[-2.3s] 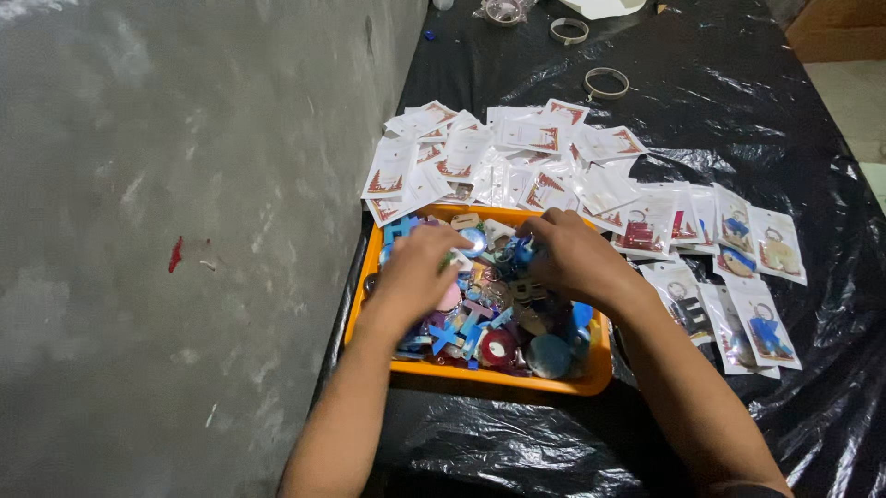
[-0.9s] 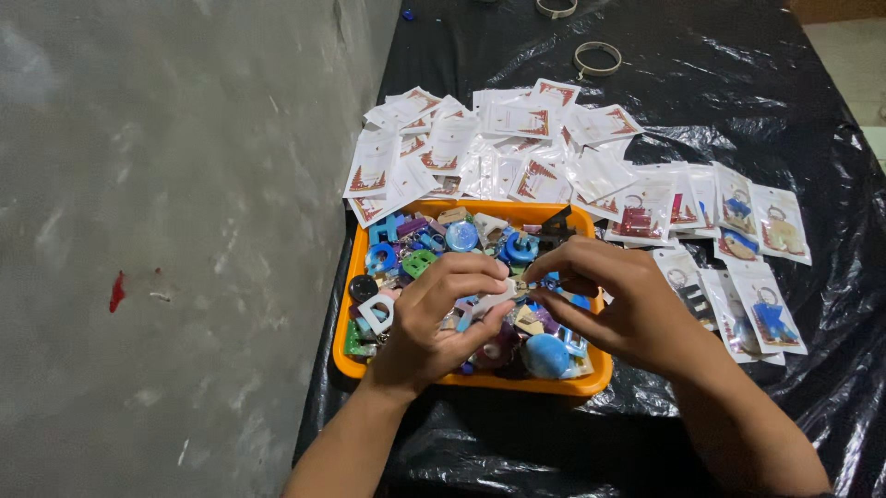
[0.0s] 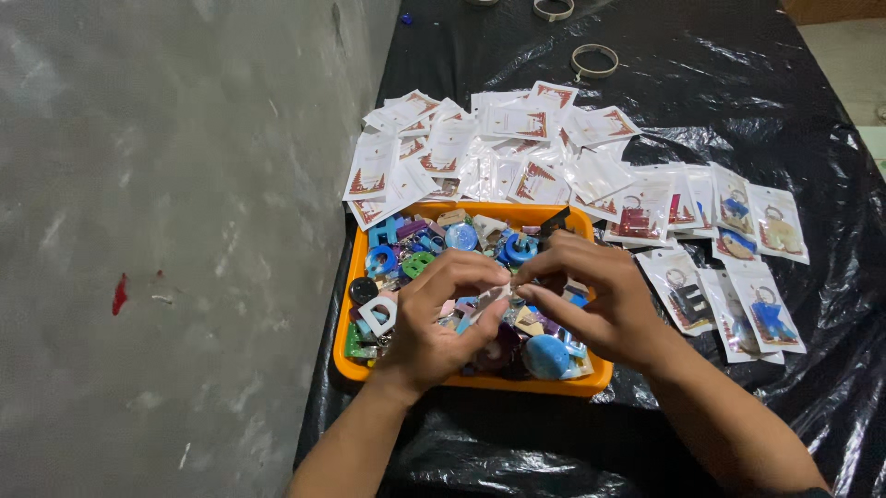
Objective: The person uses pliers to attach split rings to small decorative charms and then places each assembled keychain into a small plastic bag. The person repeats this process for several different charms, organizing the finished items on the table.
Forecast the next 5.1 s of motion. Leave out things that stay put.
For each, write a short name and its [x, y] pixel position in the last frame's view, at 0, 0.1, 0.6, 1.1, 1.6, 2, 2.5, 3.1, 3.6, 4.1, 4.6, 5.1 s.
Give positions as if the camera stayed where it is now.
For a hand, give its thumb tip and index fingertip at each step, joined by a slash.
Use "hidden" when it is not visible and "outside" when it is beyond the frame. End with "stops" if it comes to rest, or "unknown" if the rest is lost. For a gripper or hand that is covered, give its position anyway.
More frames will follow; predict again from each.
white and blue letter keychain: [483, 302] [484, 299] [476, 293] [481, 295] [479, 298] [475, 293] [482, 297] [490, 312] [487, 307] [491, 305] [507, 332] [513, 338]
black-handled pliers: [620, 355] [620, 355] [620, 355] [620, 355] [620, 355] [620, 355] [624, 327] [680, 319] [576, 308] [579, 305] [581, 332] [583, 332]
left hand: [511, 295]/[506, 281] [510, 291]/[510, 278] [501, 289]/[497, 286] [506, 294]/[503, 293] [503, 286]/[503, 282] [497, 285]/[500, 284] [507, 293]/[508, 291] [517, 305]/[514, 303] [513, 302]/[510, 295] [515, 301]/[511, 297] [518, 332]/[517, 320] [520, 334]/[521, 324]
right hand: [518, 290]/[511, 286] [516, 288]/[509, 283] [506, 289]/[504, 287] [515, 295]/[520, 293] [507, 286]/[509, 287] [600, 271]/[592, 263] [618, 345]/[645, 321] [645, 321]/[657, 293] [570, 329]/[584, 278] [576, 321]/[587, 276] [584, 342]/[597, 295] [584, 340]/[601, 304]

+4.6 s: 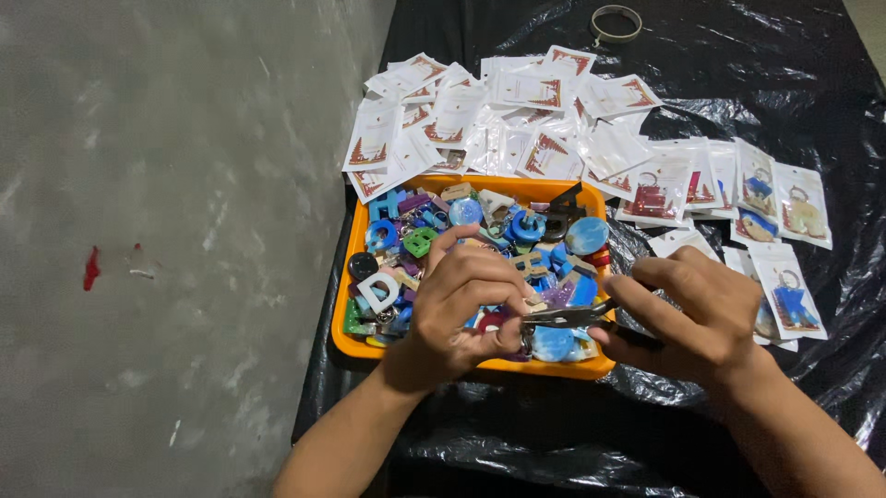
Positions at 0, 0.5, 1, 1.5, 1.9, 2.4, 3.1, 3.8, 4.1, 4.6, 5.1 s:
white and blue letter keychain: [509, 317] [516, 324] [517, 327] [525, 334] [524, 338] [524, 328] [521, 315] [530, 319] stops
black-handled pliers: [590, 318] [595, 316] [603, 318] [608, 322] [607, 323] [603, 313] [600, 303] [610, 301] stops
left hand: [522, 318]/[521, 305] [524, 320]/[525, 309] [526, 324]/[526, 314] [537, 330]/[538, 322] [538, 329]/[535, 322] [534, 323]/[527, 311] [529, 311]/[518, 307] [535, 312]/[519, 313] [538, 317]/[527, 316] stops
right hand: [591, 328]/[608, 278] [592, 327]/[612, 288] [594, 331]/[609, 289] [601, 337]/[617, 293] [597, 339]/[612, 290] [597, 327]/[610, 289] [595, 324]/[611, 275] [603, 317]/[628, 288] [601, 324]/[624, 284] [604, 329]/[627, 287] [605, 331]/[619, 288]

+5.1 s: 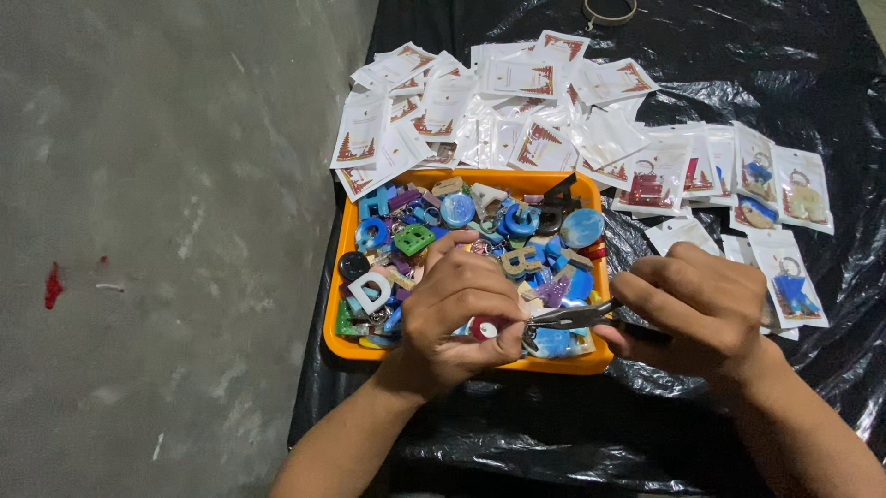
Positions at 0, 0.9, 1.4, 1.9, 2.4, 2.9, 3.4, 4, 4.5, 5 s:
white and blue letter keychain: [519, 328] [525, 335] [522, 338] [523, 343] [502, 344] [500, 321] [511, 315] [504, 302] [515, 300] [516, 301]
black-handled pliers: [595, 317] [598, 324] [595, 327] [596, 329] [599, 333] [592, 309] [570, 297] [580, 276] [590, 287] [591, 284]
left hand: [528, 324]/[520, 315] [526, 327]/[521, 318] [525, 329]/[523, 322] [528, 331]/[526, 324] [542, 350]/[538, 333] [532, 327]/[527, 313] [543, 319]/[539, 311] [534, 298]/[524, 291] [550, 302]/[539, 296] [552, 302]/[540, 295]
right hand: [598, 329]/[613, 285] [600, 333]/[620, 291] [594, 343]/[613, 292] [595, 334]/[612, 296] [599, 339]/[620, 304] [579, 332]/[604, 273] [565, 292]/[564, 269] [584, 261]/[582, 236] [589, 272]/[598, 267] [591, 262]/[601, 265]

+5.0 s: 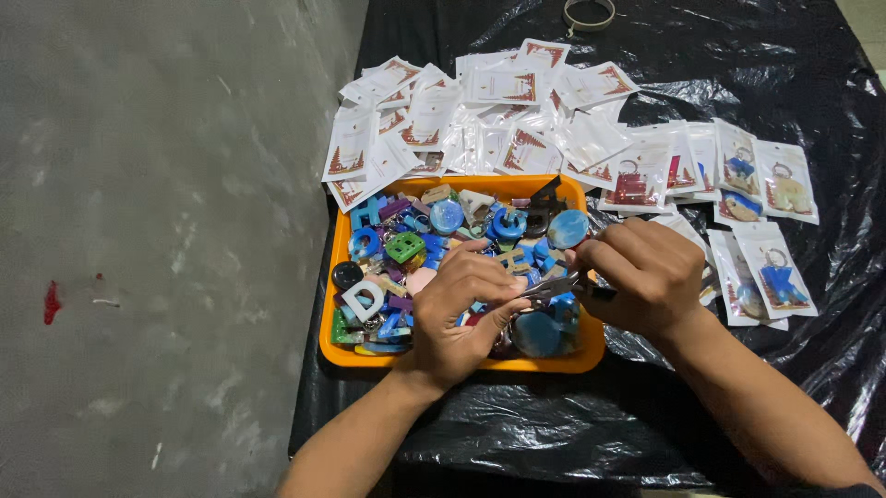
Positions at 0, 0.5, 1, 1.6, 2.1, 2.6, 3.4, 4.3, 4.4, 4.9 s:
white and blue letter keychain: [498, 300] [497, 299] [501, 288] [497, 299] [498, 304] [498, 305] [499, 304] [499, 289] [488, 281] [482, 275]
black-handled pliers: [574, 282] [574, 283] [582, 282] [587, 287] [587, 287] [586, 290] [612, 292] [612, 253] [637, 223] [631, 266]
left hand: [532, 300]/[521, 293] [531, 298]/[520, 293] [529, 294]/[524, 278] [536, 301]/[524, 291] [532, 312]/[518, 297] [535, 313]/[518, 299] [539, 308]/[525, 297] [533, 285]/[530, 274] [512, 273]/[521, 256] [508, 276]/[505, 246]
right hand: [574, 261]/[583, 263] [577, 267]/[587, 270] [582, 257]/[593, 263] [593, 253]/[595, 260] [583, 250]/[595, 259] [577, 260]/[599, 258] [594, 251]/[607, 271] [599, 241]/[597, 240] [623, 242]/[635, 215] [604, 286]/[623, 258]

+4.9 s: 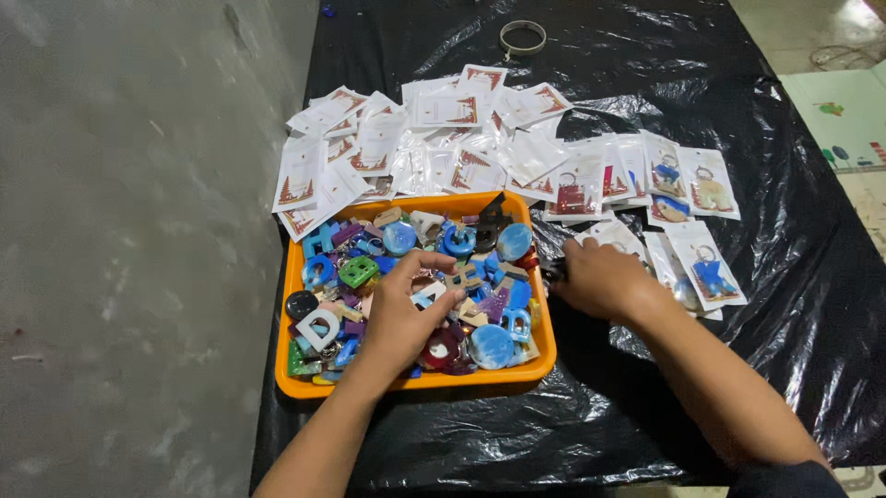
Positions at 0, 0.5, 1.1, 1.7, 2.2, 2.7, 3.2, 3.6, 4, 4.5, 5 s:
white and blue letter keychain: [431, 292] [422, 286] [404, 275] [405, 283] hidden hidden hidden hidden [469, 257] [483, 234] [458, 256]
black-handled pliers: [556, 273] [548, 317] stops
small plastic bag with red print: [447, 109] [447, 109] [432, 115] [440, 119] [400, 260] [388, 271] [390, 285] [396, 294] [396, 282] [425, 290] [450, 314]
left hand: [455, 291]/[451, 263] [445, 281]/[451, 266] [425, 264]/[433, 257] [422, 270]/[432, 255] [393, 276]/[403, 224] [377, 275]/[401, 216] [396, 303]/[399, 224] [395, 311]/[412, 228] [402, 287]/[418, 239] [399, 250]/[471, 270] [436, 281]/[485, 297]
right hand: [554, 292]/[570, 265] [544, 208]/[552, 199] [436, 129]/[450, 102] [473, 113]/[475, 103] [458, 256]/[450, 252] [444, 251]/[439, 250] [441, 282]/[418, 263] [431, 293]/[423, 272] [471, 259]/[448, 242] [481, 214]/[484, 180] [452, 228]/[492, 211]

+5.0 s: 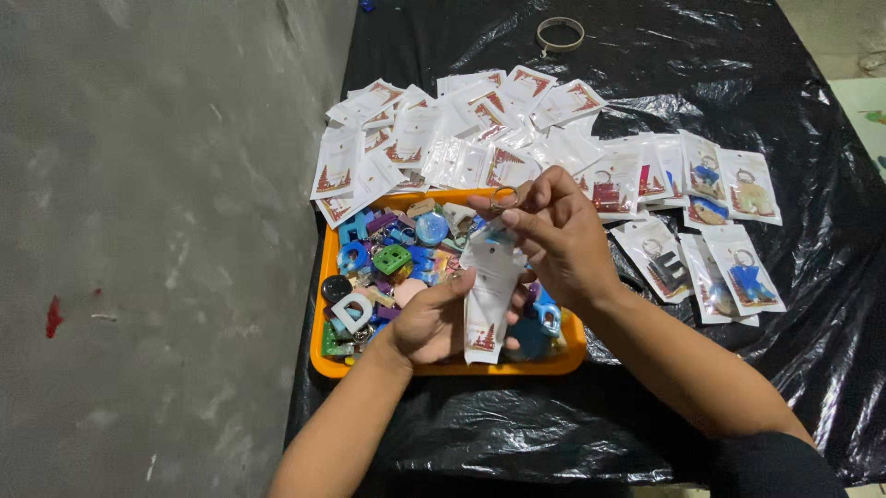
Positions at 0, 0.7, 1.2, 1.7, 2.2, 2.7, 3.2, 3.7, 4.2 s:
white and blue letter keychain: [498, 242] [479, 271] [479, 276] [480, 277] [484, 283] [481, 288] [474, 295] [472, 319] [471, 329]
small plastic bag with red print: [489, 297] [464, 292] [469, 291] [469, 293] [474, 295] [473, 295] [468, 298] [466, 309] [467, 315]
left hand: [472, 267]/[519, 286] [448, 241]/[505, 265] [456, 245]/[511, 268] [457, 252]/[509, 268] [461, 262]/[507, 273] [457, 257]/[504, 264] [454, 247]/[503, 249] [461, 246]/[511, 274] [464, 242]/[513, 288]
right hand: [495, 214]/[535, 199] [507, 241]/[511, 215] [515, 228]/[515, 201] [509, 244]/[503, 219] [515, 259]/[502, 231] [493, 241]/[488, 233] [492, 245]/[473, 244] [486, 272]/[472, 254] [491, 283]/[460, 279]

